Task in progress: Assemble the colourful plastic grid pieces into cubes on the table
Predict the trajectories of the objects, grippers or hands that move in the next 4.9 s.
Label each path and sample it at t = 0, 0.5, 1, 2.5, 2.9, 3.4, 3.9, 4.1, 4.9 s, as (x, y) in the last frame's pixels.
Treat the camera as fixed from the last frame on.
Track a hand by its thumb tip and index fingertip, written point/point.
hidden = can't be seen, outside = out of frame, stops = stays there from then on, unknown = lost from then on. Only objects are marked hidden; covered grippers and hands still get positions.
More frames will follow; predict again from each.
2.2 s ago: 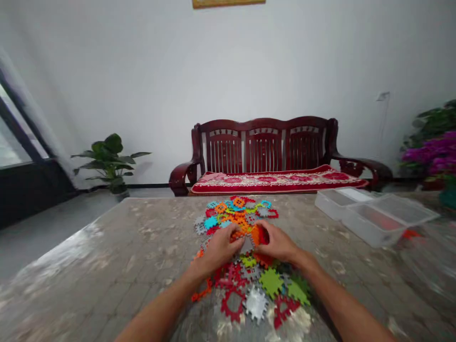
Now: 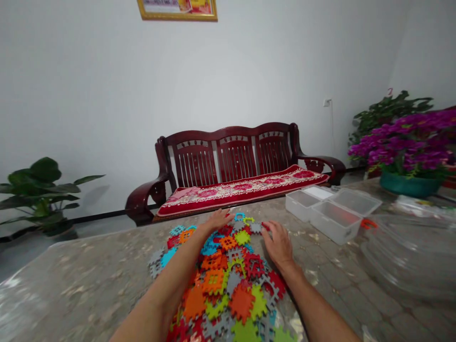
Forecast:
pile of colourful plastic grid pieces: (222, 277) (216, 286) (209, 284) (215, 304) (218, 303) (211, 311) (207, 322) (212, 318) (210, 296)
left hand: (235, 217)/(234, 217) (233, 229)/(229, 235) (195, 230)/(193, 229) (204, 329)/(202, 277) (208, 293)/(211, 263) (191, 261)/(197, 253) (186, 317)/(192, 295) outside/(185, 322) outside/(241, 310)
right hand: (264, 230)/(262, 224) (255, 235)/(252, 235) (255, 235)/(253, 230) (233, 242)/(240, 250) (222, 257)/(222, 254) (206, 237)/(206, 233) (200, 241)/(198, 229) (244, 248)/(243, 237) (253, 274)/(253, 260)

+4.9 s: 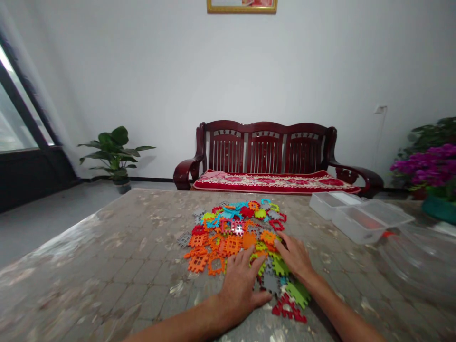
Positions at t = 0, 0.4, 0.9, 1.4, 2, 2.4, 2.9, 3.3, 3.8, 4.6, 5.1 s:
left hand: (268, 297)/(266, 257) (269, 270)/(275, 244) (228, 214)/(231, 208) (212, 224)/(204, 216) (230, 232)/(227, 215) (236, 220)/(238, 209) (241, 233)/(244, 226) (251, 296)/(260, 267) (246, 227)/(242, 214) (296, 287)/(296, 281) (253, 227)/(261, 228)
right hand: (276, 241)/(275, 234) (266, 233)/(262, 229) (253, 205)/(249, 203) (268, 217)/(270, 215) (249, 231)/(251, 217) (250, 220)/(248, 212) (260, 236)/(254, 225) (266, 244)/(256, 240) (285, 231)/(281, 221) (293, 233)/(287, 227) (290, 236)/(282, 231)

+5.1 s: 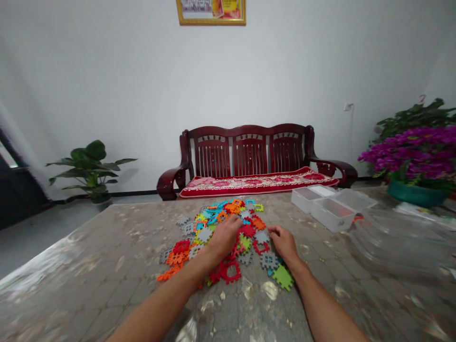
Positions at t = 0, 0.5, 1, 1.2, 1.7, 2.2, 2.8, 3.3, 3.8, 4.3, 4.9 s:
pile of colourful plastic grid pieces: (222, 243) (228, 244) (230, 242) (231, 242) (231, 240) (230, 242) (230, 246) (226, 245) (223, 248) stops
left hand: (235, 230)/(243, 229) (235, 202)/(232, 196) unknown

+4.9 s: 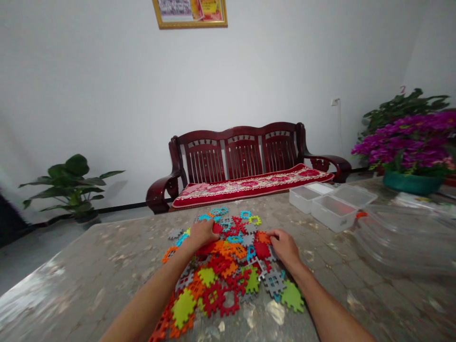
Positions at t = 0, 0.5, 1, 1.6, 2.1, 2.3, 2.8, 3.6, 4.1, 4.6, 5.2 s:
solid red plastic grid piece: (216, 228) (194, 219) (180, 231) (183, 231) (183, 231) (182, 229) (192, 226) (234, 229) hidden hidden hidden
left hand: (217, 235)/(213, 227) (195, 222)/(193, 213) (179, 240)/(178, 234) (181, 227)/(178, 232) (183, 229)/(178, 227) (179, 228)/(177, 228) (192, 222)/(192, 220) (237, 238)/(236, 223) (200, 220)/(204, 217) unknown
right hand: (272, 237)/(265, 235) (272, 237)/(265, 235) (273, 237)/(266, 235) (273, 237)/(266, 235) (273, 237)/(266, 236) (273, 237)/(266, 236) (272, 235)/(265, 232) (249, 228)/(245, 233) (263, 224)/(259, 220) (252, 238)/(250, 230) (253, 240)/(251, 235)

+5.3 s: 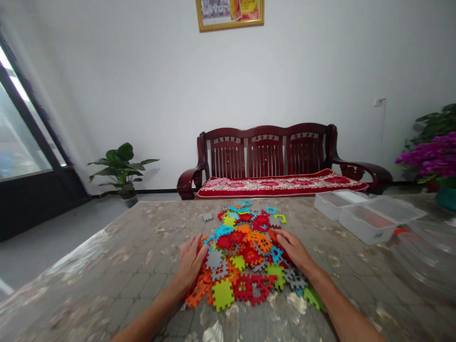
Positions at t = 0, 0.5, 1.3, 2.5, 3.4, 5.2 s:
left hand: (202, 247)/(201, 236) (232, 210)/(235, 208) (245, 211)/(250, 208) (262, 210)/(260, 209) (236, 209)/(234, 206) (223, 213)/(226, 212)
right hand: (277, 234)/(273, 231) (289, 227)/(284, 228) (288, 230)/(282, 230) (288, 231)/(281, 230) (288, 231)/(281, 229) (274, 213)/(271, 215)

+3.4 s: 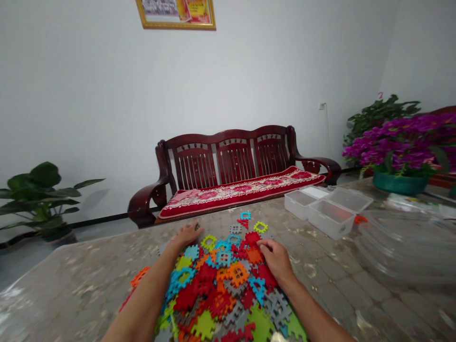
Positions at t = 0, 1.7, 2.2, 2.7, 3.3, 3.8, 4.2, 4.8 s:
pile of colourful plastic grid pieces: (219, 283) (221, 286) (219, 296) (222, 301) (223, 293) stops
left hand: (203, 228)/(202, 224) (184, 240)/(191, 235) (140, 301)/(148, 283) (169, 284)/(174, 272) (175, 265)/(180, 255) stops
right hand: (262, 245)/(255, 243) (245, 226)/(243, 228) (255, 243)/(254, 238) (267, 244)/(261, 242) (263, 248)/(260, 238) (261, 249)/(259, 240) (261, 248)/(259, 241) (280, 209)/(277, 205)

